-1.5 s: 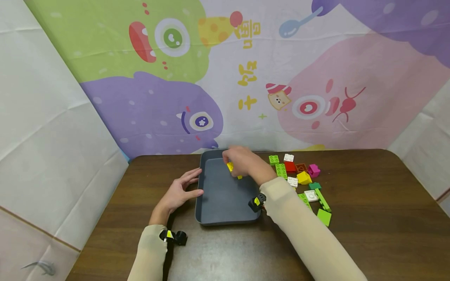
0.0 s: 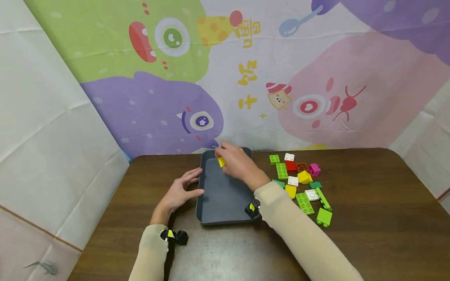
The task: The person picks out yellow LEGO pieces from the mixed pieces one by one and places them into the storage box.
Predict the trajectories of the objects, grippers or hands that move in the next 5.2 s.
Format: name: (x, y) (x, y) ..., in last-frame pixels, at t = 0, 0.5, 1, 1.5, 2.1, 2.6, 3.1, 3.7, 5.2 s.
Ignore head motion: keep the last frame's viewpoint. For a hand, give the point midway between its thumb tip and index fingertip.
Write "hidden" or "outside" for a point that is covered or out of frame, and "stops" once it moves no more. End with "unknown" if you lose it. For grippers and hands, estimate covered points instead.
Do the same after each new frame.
flat yellow square LEGO plate: (221, 162) (222, 171) (224, 177) (225, 181) stops
right hand: (218, 162) (219, 171) (222, 177) (223, 180) stops

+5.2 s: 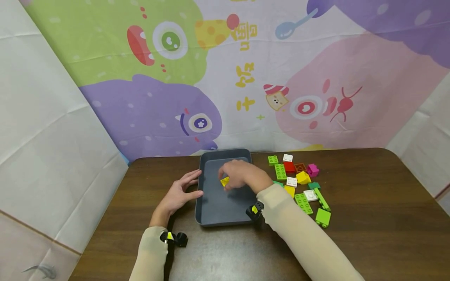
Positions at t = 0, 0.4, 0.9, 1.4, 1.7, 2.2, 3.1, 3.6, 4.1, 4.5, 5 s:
right hand: (220, 183) (221, 180) (222, 175) (227, 175) (229, 176) (235, 179) (249, 177) (259, 177) (270, 173) (279, 170) (285, 166)

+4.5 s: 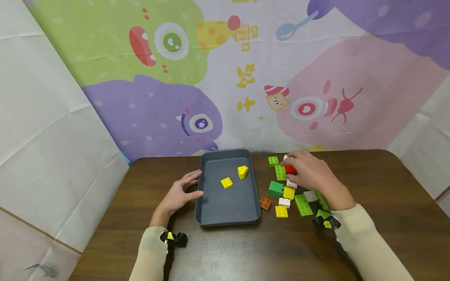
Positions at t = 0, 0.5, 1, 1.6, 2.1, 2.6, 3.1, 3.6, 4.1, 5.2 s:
right hand: (279, 171) (285, 167) (289, 168) (290, 174) (291, 177) (292, 180) (293, 182) (293, 184) (293, 184) (290, 177)

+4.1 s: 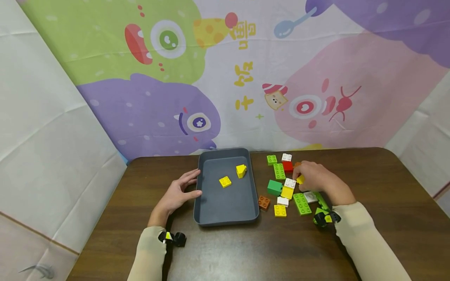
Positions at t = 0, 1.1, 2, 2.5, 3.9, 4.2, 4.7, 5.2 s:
yellow sloped LEGO brick: (301, 180) (299, 173) (296, 157) (294, 159) (293, 156) (289, 158) (280, 159) (271, 163)
right hand: (291, 183) (288, 176) (284, 159) (282, 160) (282, 159) (278, 162) (270, 162) (263, 167)

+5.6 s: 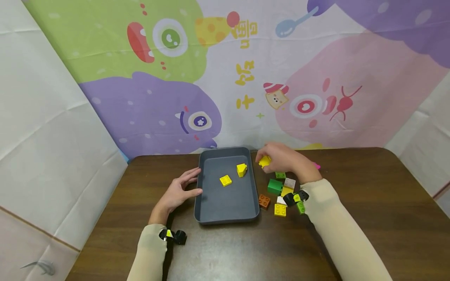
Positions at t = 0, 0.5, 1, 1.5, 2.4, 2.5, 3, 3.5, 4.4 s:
yellow sloped LEGO brick: (265, 162) (255, 162) (243, 163) (237, 161) (236, 181) (236, 183) stops
right hand: (256, 166) (247, 166) (237, 167) (232, 167) (233, 183) (232, 185) (234, 188) stops

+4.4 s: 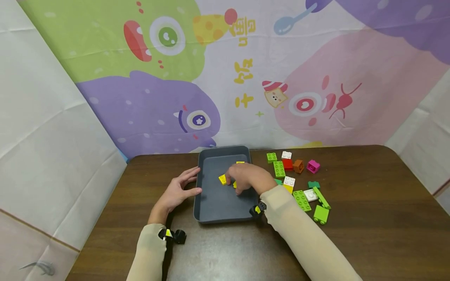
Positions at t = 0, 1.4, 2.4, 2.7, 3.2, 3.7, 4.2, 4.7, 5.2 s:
right hand: (230, 187) (230, 181) (237, 180) (244, 179) (255, 178) (271, 179) (285, 178) (284, 180) (283, 186)

